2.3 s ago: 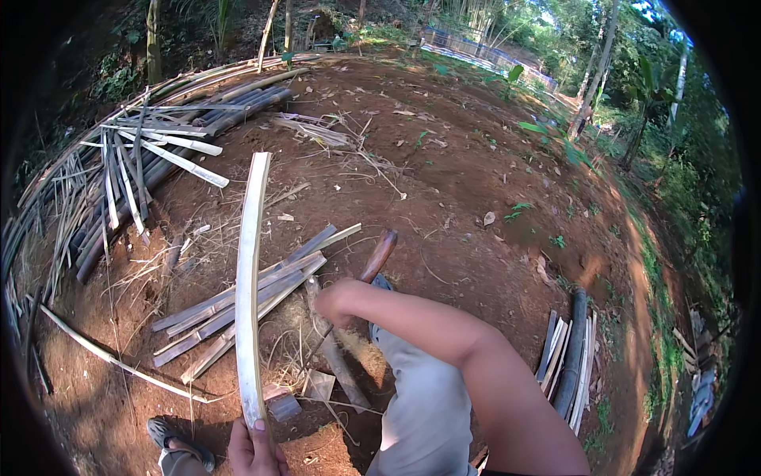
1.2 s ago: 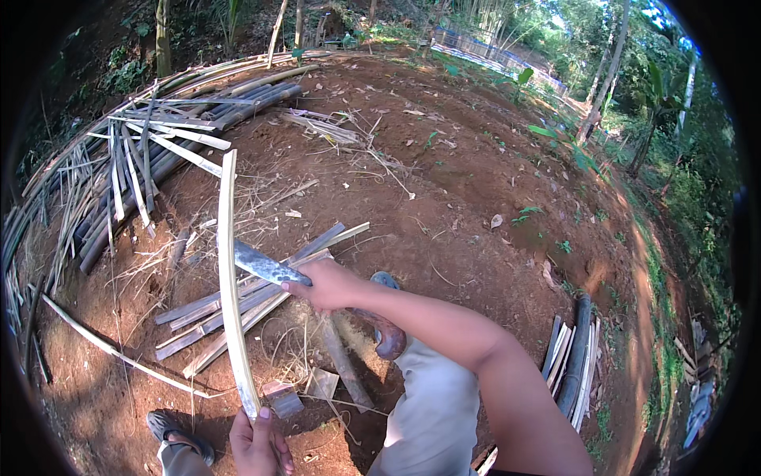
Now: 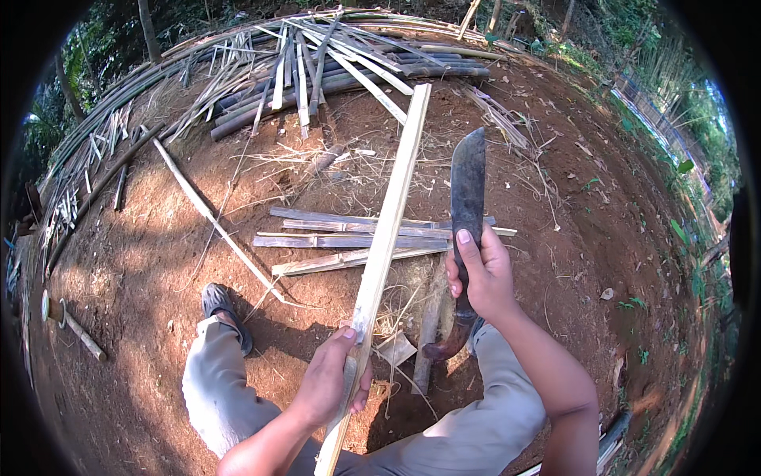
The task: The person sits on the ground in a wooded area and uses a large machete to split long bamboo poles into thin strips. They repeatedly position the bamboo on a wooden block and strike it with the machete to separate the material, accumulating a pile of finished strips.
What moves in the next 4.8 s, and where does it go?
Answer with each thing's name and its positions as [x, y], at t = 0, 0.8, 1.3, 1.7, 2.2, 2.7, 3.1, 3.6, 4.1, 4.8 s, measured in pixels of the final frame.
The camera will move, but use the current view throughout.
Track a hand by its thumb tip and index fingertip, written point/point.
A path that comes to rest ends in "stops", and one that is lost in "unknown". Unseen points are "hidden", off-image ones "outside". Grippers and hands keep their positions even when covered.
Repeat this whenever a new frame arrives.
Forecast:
machete with curved wooden handle: [467, 236] [388, 338] [383, 347] [383, 353] [386, 344] [434, 255] [428, 294] [499, 181] [400, 315] [427, 261]
pale bamboo strip with dark back: [376, 274] [374, 274] [370, 265] [372, 270] [374, 272] [398, 290] [405, 273] [435, 303] [383, 273] [384, 291]
left hand: [350, 333]/[365, 347] [352, 331]/[375, 337] [350, 331]/[377, 329] [351, 333]/[380, 334] [359, 339]/[387, 354] [374, 353]/[398, 354] [373, 346]/[393, 355] [405, 399]/[405, 392] [383, 350]/[385, 363] [389, 366]/[390, 361]
right hand: [460, 235]/[451, 242] [376, 374]/[399, 322] [363, 384]/[402, 329] [364, 389]/[406, 333] [364, 379]/[413, 331] [424, 256]/[459, 249] [410, 313]/[445, 290] [495, 193]/[501, 218] [382, 342]/[419, 313] [405, 278]/[441, 251]

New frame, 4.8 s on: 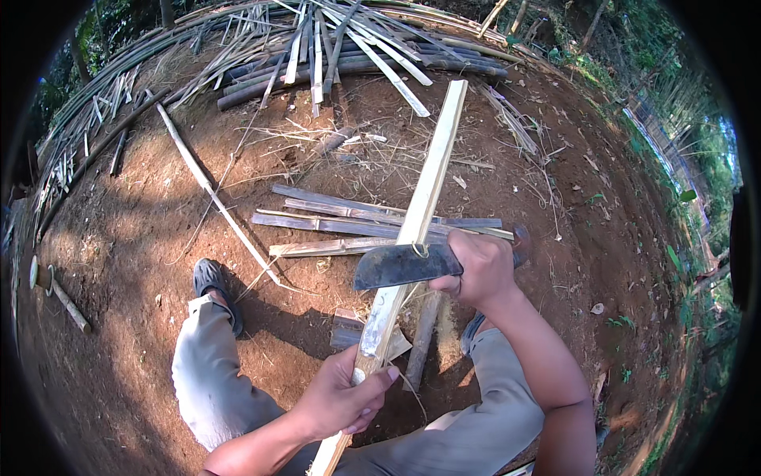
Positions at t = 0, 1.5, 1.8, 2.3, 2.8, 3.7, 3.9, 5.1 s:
machete with curved wooden handle: [441, 261] [450, 273] [425, 261] [488, 204] [547, 225] [549, 240] [509, 238] [449, 271]
pale bamboo strip with dark back: [395, 289] [399, 294] [388, 288] [423, 298] [442, 304] [427, 296] [402, 261] [267, 288]
left hand: [395, 370]/[395, 364] [388, 388]/[384, 387] [383, 385]/[377, 386] [401, 402]/[394, 400] [391, 413]/[380, 411] [381, 394]/[371, 390] [370, 349]/[370, 360] [224, 314]/[203, 279]
right hand: [419, 277]/[455, 252] [442, 287]/[467, 280] [407, 293]/[442, 277] [490, 209]/[482, 227] [529, 202]/[518, 211] [527, 225]/[523, 231] [483, 235]/[481, 246] [448, 270]/[448, 261]

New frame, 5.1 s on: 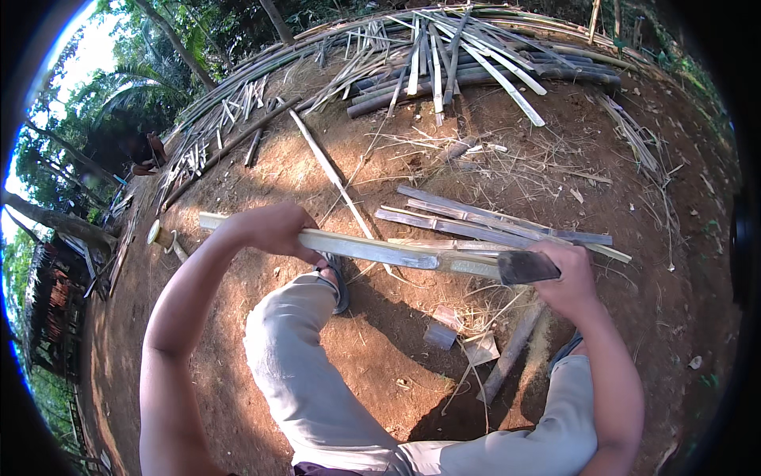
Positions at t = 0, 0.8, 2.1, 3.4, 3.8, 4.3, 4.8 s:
machete with curved wooden handle: [535, 267] [462, 294] [492, 280] [511, 257] [497, 285] [600, 208] [518, 254]
pale bamboo strip with dark back: [363, 250] [463, 210] [432, 239] [436, 272] [429, 277] [476, 301] [454, 268]
left hand: [323, 266]/[314, 239] [448, 301]/[458, 317] [450, 325]/[451, 345] [451, 339]/[450, 357] [443, 343]/[443, 357] [447, 379]/[442, 390] [443, 350]/[437, 365]
right hand: [534, 265]/[536, 256] [487, 283]/[489, 285] [514, 260]/[517, 260] [520, 263]/[525, 261] [510, 270]/[515, 261] [591, 222]/[594, 223] [526, 262]/[527, 260]

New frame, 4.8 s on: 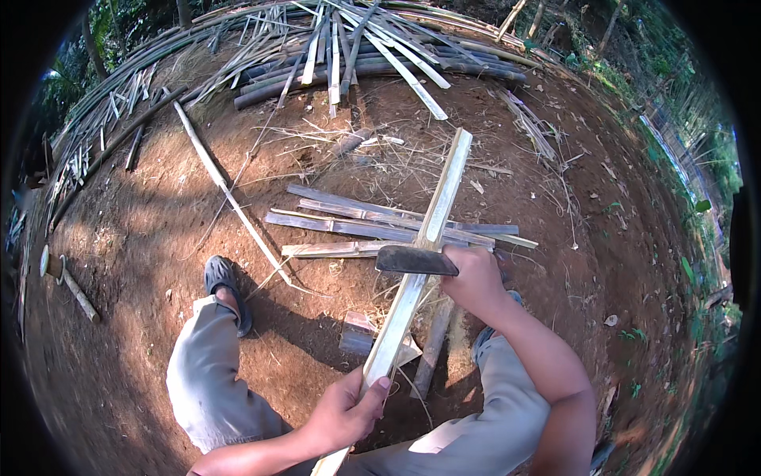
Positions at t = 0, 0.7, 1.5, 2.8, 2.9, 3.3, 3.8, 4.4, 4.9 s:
machete with curved wooden handle: [438, 263] [500, 231] [479, 276] hidden hidden [492, 355] [460, 359] [449, 386] [455, 382]
pale bamboo strip with dark back: [403, 309] [422, 322] [310, 254] [194, 286] [205, 314] [211, 345] [193, 295] stops
wide bamboo strip with dark purple back: [363, 230] [363, 230] [363, 230] [363, 230] [363, 230] [363, 230] [363, 230] [376, 235] [385, 214]
brown-backed bamboo strip: [390, 219] [390, 219] [390, 219] [390, 219] [390, 219] [390, 219] [390, 219] [390, 219] [424, 191]
left hand: [387, 379]/[383, 393] [399, 399]/[389, 405] [289, 322]/[329, 332] [182, 303]/[194, 309] [202, 326]/[214, 330] [220, 361]/[210, 362] [293, 255]/[288, 245] [371, 243]/[370, 226] [376, 217]/[376, 211]
right hand: [447, 271]/[449, 269] [499, 246]/[500, 247] [484, 287]/[484, 279] [527, 337]/[534, 325] [529, 347]/[540, 337] [491, 369]/[501, 361] [461, 364]/[466, 365] [451, 388]/[459, 391] [455, 382]/[461, 385]

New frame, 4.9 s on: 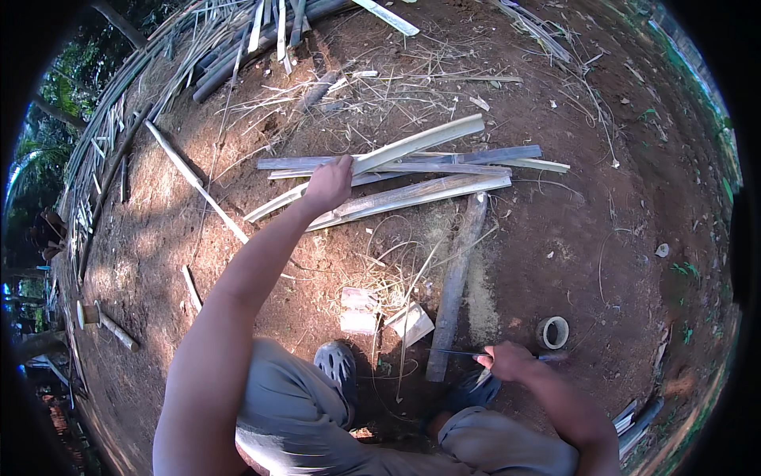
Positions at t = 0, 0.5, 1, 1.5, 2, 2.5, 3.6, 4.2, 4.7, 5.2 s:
machete with curved wooden handle: [479, 355] [492, 234] [479, 148] [527, 172] [581, 190] [581, 180] [590, 167] [633, 189] [479, 232] [524, 193]
wide bamboo strip with dark purple back: [363, 163] [319, 88] [324, 59] [206, 128] [317, 127] [444, 101] [447, 106] [336, 80] [321, 82] [272, 148]
brown-backed bamboo strip: [396, 123] [427, 41] [283, 51] [509, 84] [571, 112] [554, 86] [506, 93] [395, 93] [394, 138] [425, 138]
thin bamboo sliver: hidden [341, 117] [412, 46] [442, 185] [570, 134] [582, 108] [506, 160] [558, 162] [547, 232] [547, 232]
left hand: [350, 171]/[350, 164] [316, 90]/[311, 77] [296, 104]/[300, 94] [192, 112]/[203, 110] [361, 125]/[316, 124] [517, 190]/[472, 154] [490, 147]/[461, 154] [379, 87]/[364, 102] [367, 75]/[349, 97] [274, 69]/[283, 97]
right hand: [477, 357]/[488, 356] [467, 249]/[469, 252] [424, 167]/[456, 155] [475, 171]/[499, 201] [532, 155]/[534, 186] [521, 112]/[519, 149] [547, 135]/[543, 167] [602, 148]/[610, 179] [410, 234]/[431, 240] [470, 198]/[485, 201]

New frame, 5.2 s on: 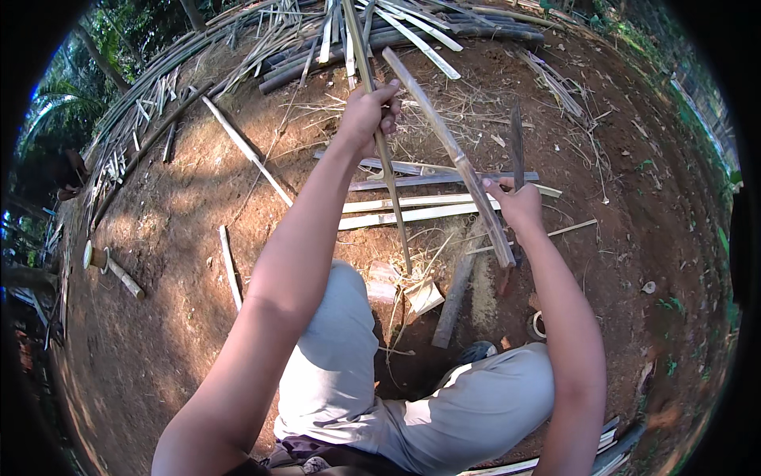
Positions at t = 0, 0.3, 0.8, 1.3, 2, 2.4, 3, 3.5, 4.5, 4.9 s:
machete with curved wooden handle: [518, 184] [487, 197] [459, 205] [466, 202] [476, 212] [459, 218] [448, 251] [478, 268] [404, 309] [387, 293]
wide bamboo strip with dark purple back: [376, 125] [376, 127] [368, 121] [402, 113] [398, 143] [382, 186] [335, 205] [290, 238] [257, 169] [263, 172]
brown-backed bamboo strip: [455, 155] [398, 213] stops
left hand: [395, 81]/[395, 98] [384, 70]/[376, 87] [368, 63]/[365, 77] [365, 47]/[392, 66] [300, 366]/[303, 376] [258, 299]/[267, 304] [194, 93]/[214, 110] [271, 115]/[283, 161] [258, 146]/[282, 187] [263, 149]/[287, 177]
right hand: [484, 183]/[494, 190] [450, 206]/[460, 211] [429, 237]/[436, 210] [449, 232]/[442, 219] [472, 235]/[471, 229] [458, 246]/[457, 239] [441, 273]/[430, 264] [473, 270]/[470, 274] [401, 309]/[404, 292] [384, 312]/[387, 295]

